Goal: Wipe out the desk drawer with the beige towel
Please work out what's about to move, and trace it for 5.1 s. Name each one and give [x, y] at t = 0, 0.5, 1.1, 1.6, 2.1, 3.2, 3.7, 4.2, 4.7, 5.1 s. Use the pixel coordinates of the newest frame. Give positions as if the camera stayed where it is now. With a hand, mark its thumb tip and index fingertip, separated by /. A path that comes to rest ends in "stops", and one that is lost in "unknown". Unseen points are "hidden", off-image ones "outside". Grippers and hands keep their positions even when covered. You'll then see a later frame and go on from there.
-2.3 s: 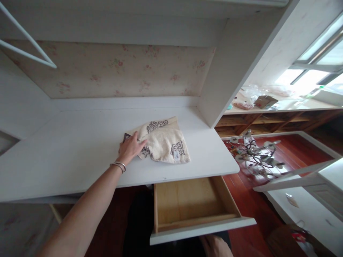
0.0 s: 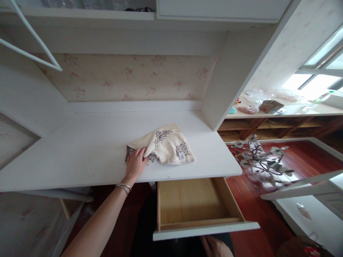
beige patterned towel: [163, 146] [163, 146] [163, 146] [163, 146] [163, 146] [162, 150] [154, 175] outside outside [192, 251]
wooden drawer with white front: [198, 206] [198, 203] [199, 208] [199, 206] [197, 203] hidden [217, 249] stops
left hand: [148, 156]/[147, 150] [151, 157]/[148, 151] [152, 154]/[149, 149] [149, 158]/[149, 152] [150, 156]/[149, 150] [143, 159]/[145, 154] [145, 164]/[149, 159] [138, 248]/[140, 231] outside [165, 230]/[168, 226]

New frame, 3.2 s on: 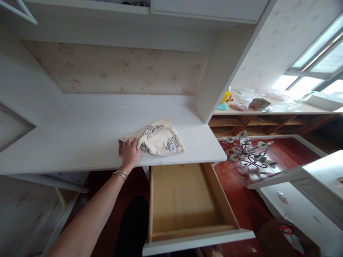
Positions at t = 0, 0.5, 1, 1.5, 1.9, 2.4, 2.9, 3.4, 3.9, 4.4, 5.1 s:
beige patterned towel: [155, 138] [146, 152] [148, 206] [156, 236] [175, 203] [182, 194] [175, 214] [161, 215] [162, 233] [175, 221] [204, 197]
left hand: [138, 146]/[139, 141] [138, 140]/[142, 139] [130, 189]/[132, 183] [148, 212]/[154, 207] [152, 182]/[155, 182] [162, 168]/[168, 165] [129, 176]/[136, 176] [140, 216]/[141, 205] [134, 217]/[134, 209] unknown

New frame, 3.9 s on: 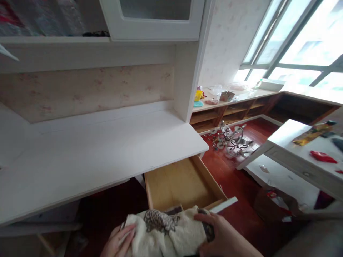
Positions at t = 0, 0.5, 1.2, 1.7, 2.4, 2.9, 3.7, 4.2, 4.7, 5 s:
beige patterned towel: [165, 232] [174, 217] [192, 187] [163, 214] [165, 216] [189, 198] [196, 195] [185, 195] [161, 204] [162, 199]
right hand: [203, 252]/[192, 217] [204, 199]/[200, 201] [179, 190]/[179, 190] [151, 210]/[153, 221] [159, 236]/[168, 236] [200, 204]/[207, 211] [198, 208]/[201, 209] [182, 187]/[184, 192] [150, 203]/[153, 206] [160, 190]/[162, 191]

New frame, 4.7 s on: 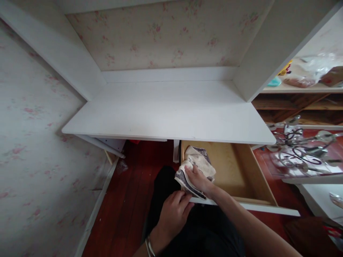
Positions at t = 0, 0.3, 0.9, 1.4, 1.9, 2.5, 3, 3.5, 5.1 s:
beige patterned towel: [195, 171] [196, 168] [201, 166] [199, 158] [201, 150] [225, 152] [231, 168] [196, 165] [230, 165]
right hand: [186, 166]/[186, 170] [196, 160]/[196, 161] [192, 184]/[188, 172] [188, 170]/[183, 160] [186, 148]/[185, 143] [217, 149]/[217, 147] [224, 185]/[220, 172] [192, 185]/[187, 178] [223, 175]/[219, 164]

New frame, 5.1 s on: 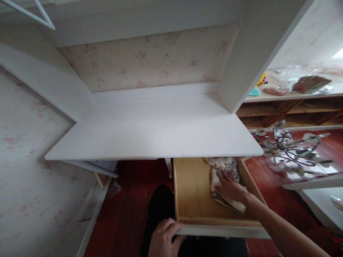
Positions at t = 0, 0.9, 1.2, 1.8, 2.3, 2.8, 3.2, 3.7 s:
beige patterned towel: [225, 180] [190, 180] [192, 182] [230, 185] [216, 177] [201, 168] [190, 166] [189, 172]
right hand: [220, 191]/[215, 179] [186, 210]/[175, 186] [193, 216]/[180, 201] [227, 205]/[217, 192] unknown

